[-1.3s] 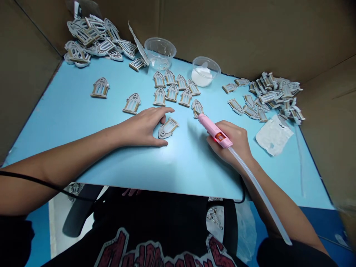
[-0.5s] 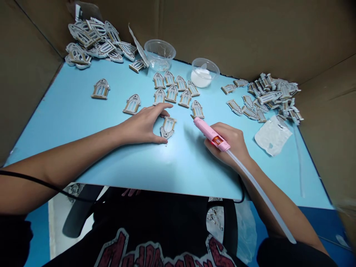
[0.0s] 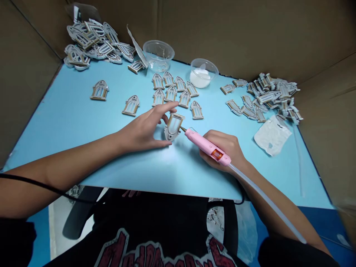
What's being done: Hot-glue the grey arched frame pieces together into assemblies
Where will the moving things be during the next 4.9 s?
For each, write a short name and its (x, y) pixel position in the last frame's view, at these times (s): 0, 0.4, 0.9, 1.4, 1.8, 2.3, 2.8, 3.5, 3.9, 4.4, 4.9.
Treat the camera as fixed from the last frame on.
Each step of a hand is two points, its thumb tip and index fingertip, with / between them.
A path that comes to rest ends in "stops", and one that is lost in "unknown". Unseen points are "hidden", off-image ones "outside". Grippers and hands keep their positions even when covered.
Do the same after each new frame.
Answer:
pink hot glue gun: (207, 147) (206, 148) (207, 148) (209, 148) (208, 149) (210, 148) (210, 148) (207, 148) (209, 147) (206, 146) (219, 126)
grey arched frame piece: (174, 126) (176, 136) (177, 135) (177, 134) (177, 135) (178, 134) (177, 133) (177, 133) (176, 131) (176, 132) (173, 142)
left hand: (169, 141)/(180, 104) (173, 148)/(185, 117) (175, 148)/(184, 119) (175, 148)/(185, 118) (176, 148)/(184, 119) (176, 150)/(185, 119) (176, 150)/(183, 118) (176, 150)/(184, 119) (176, 148)/(182, 118) (175, 144)/(183, 120) (168, 157)/(181, 129)
right hand: (201, 148)/(206, 153) (199, 148)/(206, 154) (201, 149)/(209, 157) (201, 149)/(210, 157) (202, 149)/(211, 157) (201, 149)/(210, 157) (202, 150)/(211, 158) (201, 149)/(201, 152) (202, 149)/(204, 152) (203, 146)/(201, 148) (217, 135)/(214, 132)

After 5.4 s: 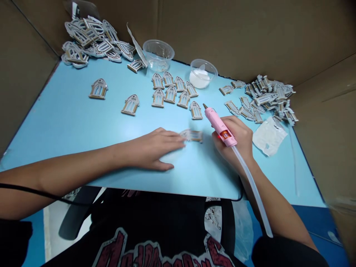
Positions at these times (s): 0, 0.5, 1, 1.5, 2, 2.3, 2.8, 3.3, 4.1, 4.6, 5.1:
pink hot glue gun: (220, 127) (221, 124) (219, 124) (217, 126) (216, 126) (217, 126) (216, 126) (216, 127) (216, 127) (218, 132) (218, 143)
grey arched frame piece: (192, 136) (242, 125) stops
grey arched frame piece: (131, 105) (146, 116) (161, 126) (158, 119) (164, 124) (167, 131) (162, 129) (163, 127) (166, 127) (171, 125) (176, 132)
left hand: (172, 162)/(176, 155) (154, 117)/(150, 97) (164, 133)/(166, 122) (159, 124)/(163, 113) (161, 130)/(172, 117) (165, 133)/(169, 130) (155, 128)/(174, 129) (161, 139)/(170, 108) (161, 138)/(170, 107) (165, 137)/(170, 94) (169, 147)/(178, 98)
right hand: (215, 132)/(213, 131) (212, 129)/(216, 134) (211, 129)/(217, 133) (209, 130)/(214, 135) (209, 131)/(212, 134) (209, 131)/(213, 134) (209, 132)/(212, 134) (209, 132)/(212, 135) (208, 133)/(213, 135) (207, 134)/(210, 138) (203, 145)/(206, 151)

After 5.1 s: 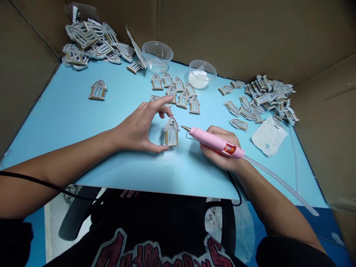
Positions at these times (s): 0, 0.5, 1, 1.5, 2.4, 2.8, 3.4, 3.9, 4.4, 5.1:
pink hot glue gun: (216, 143) (207, 149) (204, 154) (207, 153) (207, 153) (205, 152) (202, 148) (212, 133) (210, 133) (205, 141)
left hand: (167, 148)/(176, 99) (171, 155)/(182, 111) (171, 155)/(183, 116) (171, 154)/(182, 116) (172, 153)/(181, 117) (172, 153)/(180, 117) (170, 148)/(178, 117) (165, 152)/(175, 117) (163, 148)/(172, 117) (163, 149)/(175, 110)
right hand: (201, 145)/(204, 152) (196, 152)/(200, 157) (197, 153)/(207, 160) (197, 153)/(207, 160) (197, 153)/(209, 160) (196, 153)/(199, 155) (203, 145)/(201, 146) (209, 138)/(209, 139) (208, 139)/(208, 140) (198, 146)/(202, 149)

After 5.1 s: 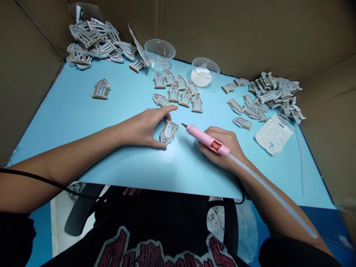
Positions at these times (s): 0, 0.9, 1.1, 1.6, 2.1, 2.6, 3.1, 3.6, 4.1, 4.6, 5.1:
pink hot glue gun: (207, 140) (210, 145) (208, 145) (209, 145) (207, 145) (204, 146) (204, 139) (210, 131) (210, 132) (213, 131) (209, 135)
grey arched frame piece: (169, 131) (177, 135) (176, 135) (176, 134) (175, 133) (174, 133) (175, 133) (171, 133) (174, 137) (231, 121) (231, 121)
grey arched frame piece: (162, 101) (162, 101) (162, 101) (162, 101) (162, 101) (162, 101) (162, 101) (162, 101) (162, 101) (167, 104) (168, 128)
left hand: (165, 147)/(177, 109) (175, 150)/(185, 119) (174, 150)/(184, 120) (174, 150)/(184, 119) (174, 149)/(183, 119) (173, 147)/(183, 120) (173, 148)/(183, 123) (168, 148)/(178, 116) (163, 148)/(153, 145) (166, 129)/(171, 107) (166, 141)/(171, 115)
right hand: (200, 144)/(204, 148) (202, 147)/(212, 154) (202, 147)/(212, 154) (200, 148)/(207, 152) (199, 148)/(200, 148) (199, 148)/(196, 145) (206, 141)/(200, 139) (210, 135)/(205, 132) (209, 134)/(205, 133) (210, 135)/(206, 132) (205, 138)/(204, 138)

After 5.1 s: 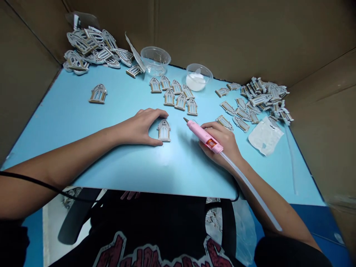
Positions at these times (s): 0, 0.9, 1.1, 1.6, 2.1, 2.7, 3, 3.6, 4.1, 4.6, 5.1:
pink hot glue gun: (205, 136) (200, 151) (198, 152) (201, 150) (200, 151) (202, 151) (200, 151) (200, 150) (201, 149) (195, 151) (207, 135)
grey arched frame piece: (164, 131) (170, 138) (169, 139) (171, 137) (171, 137) (172, 137) (172, 137) (171, 137) (172, 135) (169, 137) (168, 133)
left hand: (163, 143)/(167, 118) (170, 152)/(178, 126) (171, 152)/(177, 126) (170, 153)/(176, 125) (171, 153)/(175, 126) (172, 153)/(175, 126) (172, 154)/(175, 126) (172, 155)/(174, 125) (172, 154)/(173, 123) (174, 150)/(176, 127) (167, 148)/(171, 115)
right hand: (201, 139)/(199, 139) (194, 152)/(202, 157) (195, 154)/(202, 157) (196, 153)/(203, 157) (195, 152)/(203, 157) (196, 152)/(203, 157) (195, 151)/(201, 156) (194, 152)/(194, 150) (193, 149)/(190, 145) (194, 149)/(187, 146) (204, 138)/(200, 135)

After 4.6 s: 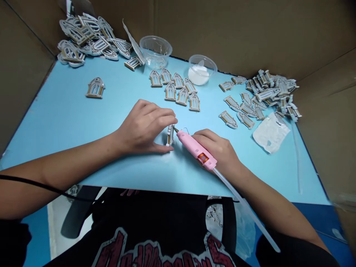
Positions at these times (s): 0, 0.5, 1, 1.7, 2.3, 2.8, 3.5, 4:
pink hot glue gun: (196, 150) (209, 133) (209, 132) (219, 123) (228, 115) (218, 126) (203, 144) (203, 146)
grey arched frame piece: (170, 136) (168, 131) (167, 132) (167, 128) (166, 128) (168, 124) (173, 133) (173, 134)
left hand: (174, 148)/(177, 124) (167, 146)/(172, 112) (162, 140)/(172, 115) (161, 141)/(169, 111) (163, 144)/(172, 110) (166, 142)/(171, 100) (174, 147)/(181, 119) (174, 147)/(179, 120)
right hand: (195, 147)/(188, 144) (206, 136)/(202, 133) (206, 136)/(202, 134) unknown

